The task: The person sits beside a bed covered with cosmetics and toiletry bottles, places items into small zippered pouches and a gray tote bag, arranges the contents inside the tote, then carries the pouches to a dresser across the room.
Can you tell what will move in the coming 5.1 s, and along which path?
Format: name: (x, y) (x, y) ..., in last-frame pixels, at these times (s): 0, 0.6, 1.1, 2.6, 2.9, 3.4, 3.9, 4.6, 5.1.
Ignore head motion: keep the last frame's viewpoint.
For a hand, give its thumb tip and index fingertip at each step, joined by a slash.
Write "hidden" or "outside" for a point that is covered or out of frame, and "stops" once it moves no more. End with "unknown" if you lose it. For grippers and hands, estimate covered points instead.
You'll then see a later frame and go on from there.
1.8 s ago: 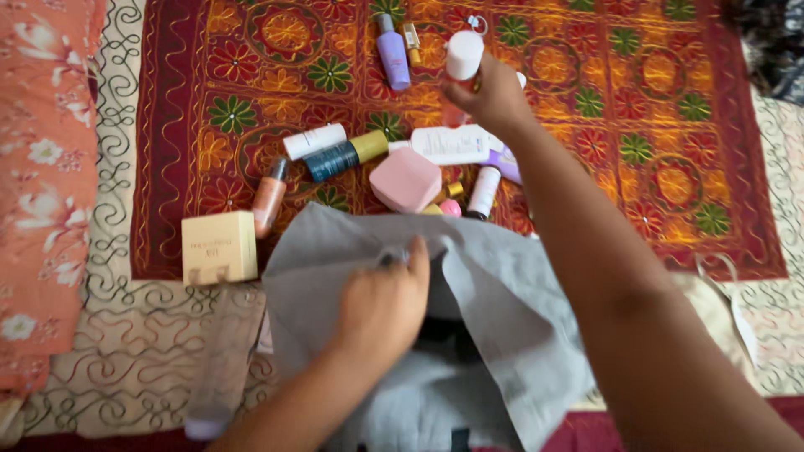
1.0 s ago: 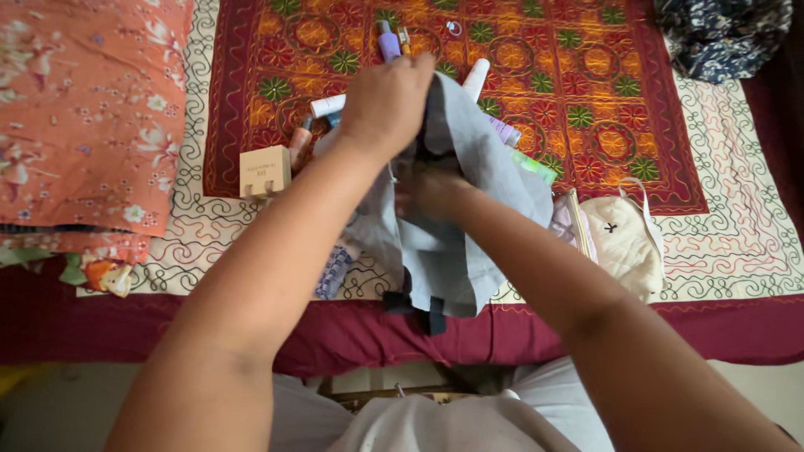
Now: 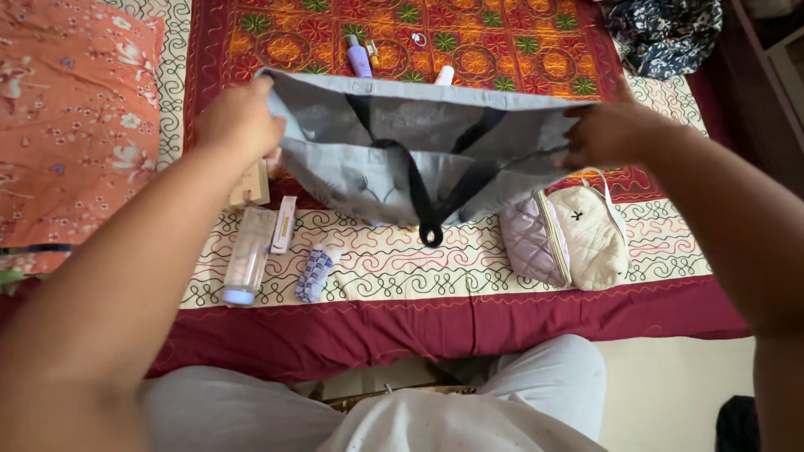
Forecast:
gray tote bag with black handles: (421, 148) (421, 151) (396, 105) (364, 147) (286, 140) (290, 191) (290, 222) (328, 212) (345, 204)
orange tube with blue cap: hidden hidden (386, 209) hidden hidden hidden hidden (497, 180) (349, 199)
left hand: (277, 120)/(268, 83) (271, 158)/(284, 75) (214, 137)/(222, 35) (223, 156)/(193, 81) (144, 168)/(93, 94) (168, 192)/(102, 130) (160, 232)/(104, 160) (228, 213)/(187, 135) (253, 196)/(223, 117)
right hand: (559, 166)/(574, 157) (569, 182)/(532, 117) (566, 142)/(534, 78) (503, 122)/(482, 80) (450, 91)/(424, 50) (472, 169)/(462, 162) (389, 226)/(379, 212) (484, 189)/(494, 164) (360, 224)/(343, 191)

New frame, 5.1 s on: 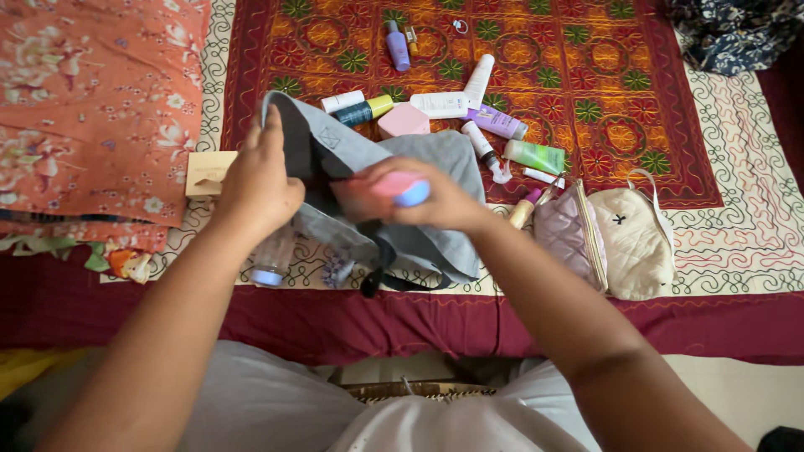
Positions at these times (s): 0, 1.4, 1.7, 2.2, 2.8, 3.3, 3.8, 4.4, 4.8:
gray tote bag with black handles: (377, 195) (371, 192) (368, 197) (367, 198) (375, 204) (380, 202) (377, 195) (379, 190) (378, 166)
orange tube with blue cap: (383, 191) (332, 201) (364, 188) stops
cream bottle with magenta cap: (524, 208) (524, 208) (520, 228) (534, 178) (515, 171) (511, 131) (321, 198) (364, 212) (364, 212)
green tube: (535, 157) (535, 157) (535, 157) (535, 157) (559, 163) (494, 105) (342, 210) (377, 217) (377, 217)
left hand: (289, 182)/(266, 103) (291, 201)/(267, 124) (282, 213)/(256, 140) (283, 209)/(258, 134) (301, 216)/(285, 136) (311, 205)/(294, 130) (290, 208)/(277, 133) (275, 174)/(258, 97) (221, 170)/(222, 87)
right hand: (392, 216)/(377, 182) (347, 217)/(335, 196) (501, 200)/(522, 193) (522, 179)/(536, 175) (513, 179)/(518, 158) (471, 149)/(486, 122) (318, 233)/(308, 201) (476, 243)/(477, 225) (546, 156)/(536, 142)

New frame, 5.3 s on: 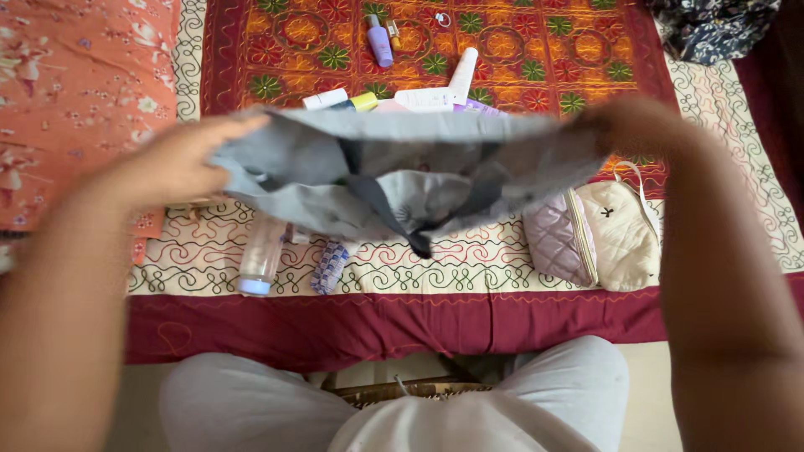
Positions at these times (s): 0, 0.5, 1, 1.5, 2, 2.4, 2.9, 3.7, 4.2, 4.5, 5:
gray tote bag with black handles: (408, 169) (421, 221) (419, 229) (426, 226) (407, 243) (409, 228) (408, 236) (400, 274) stops
yellow tube with pink cap: hidden (405, 142) (405, 142) (405, 142) (405, 142) (405, 142) (405, 142) (405, 142) (391, 160) (392, 170) (477, 189)
left hand: (219, 176)/(263, 117) (297, 236)/(312, 155) (296, 221)/(300, 157) (376, 238)/(391, 201) (407, 363)/(404, 358) (413, 291)/(415, 275) (371, 304)/(372, 297) (432, 265)/(438, 248) (422, 221)/(425, 208) (427, 238)/(426, 228) (390, 196)/(414, 175)
right hand: (597, 139)/(571, 120) (554, 214)/(539, 150) (512, 170)/(496, 139) (486, 165)/(471, 151) (466, 153)/(476, 167) (480, 138)/(481, 139) (458, 263)/(451, 240) (482, 156)/(477, 159) (420, 166)/(414, 153) (424, 184)/(423, 169) (504, 224)/(498, 189)

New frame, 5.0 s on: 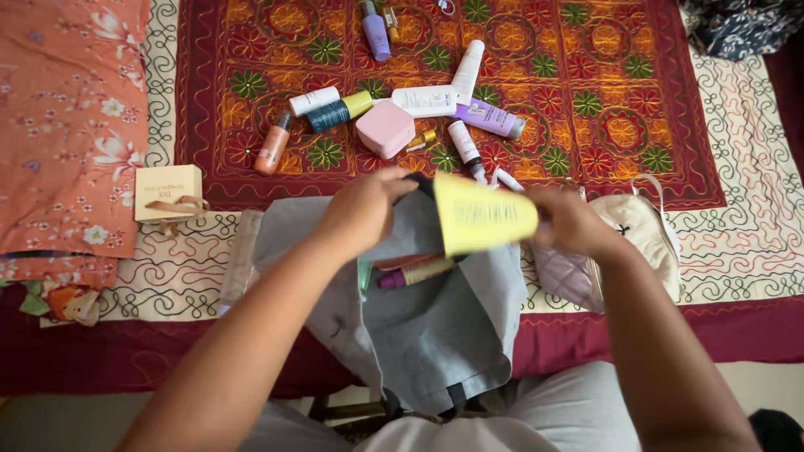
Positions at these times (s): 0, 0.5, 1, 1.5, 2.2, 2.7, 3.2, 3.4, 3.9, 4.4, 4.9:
gray tote bag with black handles: (396, 295) (400, 293) (400, 291) (398, 291) (401, 280) (401, 280) (401, 280) (401, 280) (396, 269) (395, 273) (397, 284)
yellow tube with pink cap: (484, 216) (382, 273) (387, 279) (392, 285) stops
pink square case: (386, 128) (386, 128) (386, 128) (386, 128) (390, 137) (403, 118) (468, 326) (423, 308) (387, 260) (392, 255) (397, 258)
purple tube with silver cap: (489, 119) (489, 119) (489, 119) (489, 119) (485, 127) (503, 127) (508, 220) (486, 287) hidden hidden hidden
left hand: (386, 210)/(413, 186) (399, 229)/(438, 218) (404, 232)/(445, 219) (414, 231)/(449, 223) (396, 172)/(378, 123) (408, 141)/(386, 97) (432, 347)/(464, 284) (405, 331)/(409, 285) (381, 256)/(377, 241) (370, 259)/(372, 250) (371, 273)/(376, 267)
right hand: (510, 240)/(504, 202) (395, 282)/(395, 266) (380, 254)/(365, 239) (489, 153)/(480, 145) (498, 152)/(501, 120) (505, 149)/(515, 141) (548, 246)/(516, 214) (524, 298)/(493, 272) (403, 241)/(410, 227) (447, 255)/(436, 242) (459, 245)/(451, 238)

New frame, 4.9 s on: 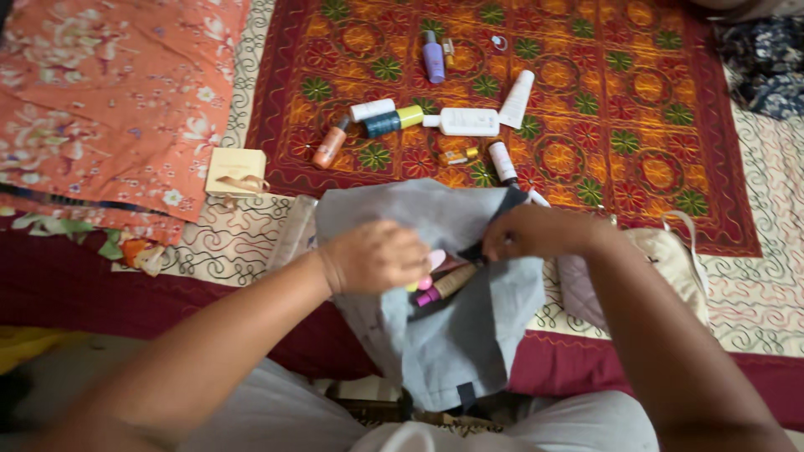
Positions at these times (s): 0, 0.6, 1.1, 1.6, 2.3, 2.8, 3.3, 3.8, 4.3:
peach spray bottle: (332, 143) (338, 145) (352, 157) (439, 134) (488, 220) (530, 221) (424, 269) hidden hidden
teal bottle with yellow cap: (393, 121) (395, 129) (394, 158) (471, 118) (524, 203) (572, 216) (446, 249) hidden hidden
left hand: (409, 268)/(414, 263) (341, 161)/(345, 143) (364, 168)/(349, 164) (444, 158)/(430, 148) (487, 179)/(483, 180) (468, 278)/(480, 263) (429, 210)/(434, 197) (440, 213)/(446, 199) (436, 242)/(456, 239)
right hand: (491, 256)/(484, 250) (398, 150)/(401, 118) (399, 174)/(407, 148) (458, 117)/(461, 101) (499, 213)/(514, 174) (548, 213)/(564, 194) (421, 237)/(424, 223) (428, 189)/(415, 188) (548, 188)/(538, 193)

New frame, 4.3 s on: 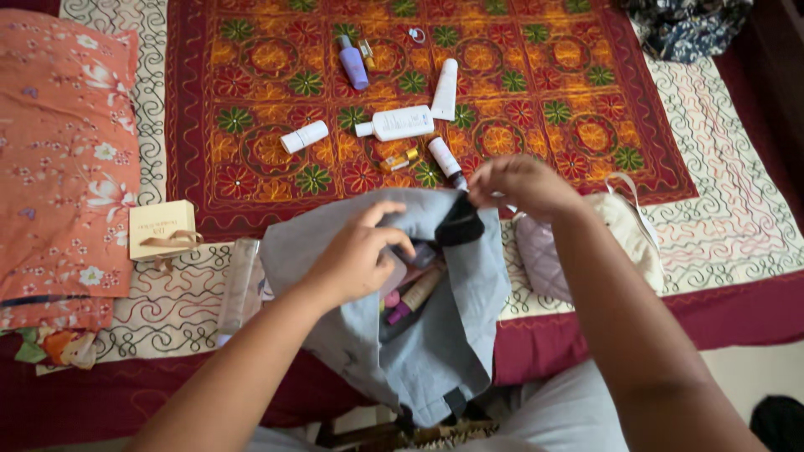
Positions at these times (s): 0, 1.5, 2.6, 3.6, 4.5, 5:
gray tote bag with black handles: (392, 295) (388, 287) (388, 287) (392, 274) (407, 250) (429, 178)
flat white lotion bottle: (400, 123) (309, 179) (479, 211) hidden (332, 255) (332, 255)
small white cylindrical bottle: (304, 137) (299, 149) hidden hidden (336, 295) hidden
left hand: (385, 257)/(405, 249) (343, 226)/(287, 196) (431, 267)/(417, 254) (369, 203)/(364, 188) (305, 244)/(315, 216) (288, 145)/(312, 127)
right hand: (487, 176)/(479, 182) (327, 184)/(303, 168) (484, 224)/(463, 209) (364, 261)/(358, 254) (476, 197)/(487, 195) (547, 117)/(561, 109)

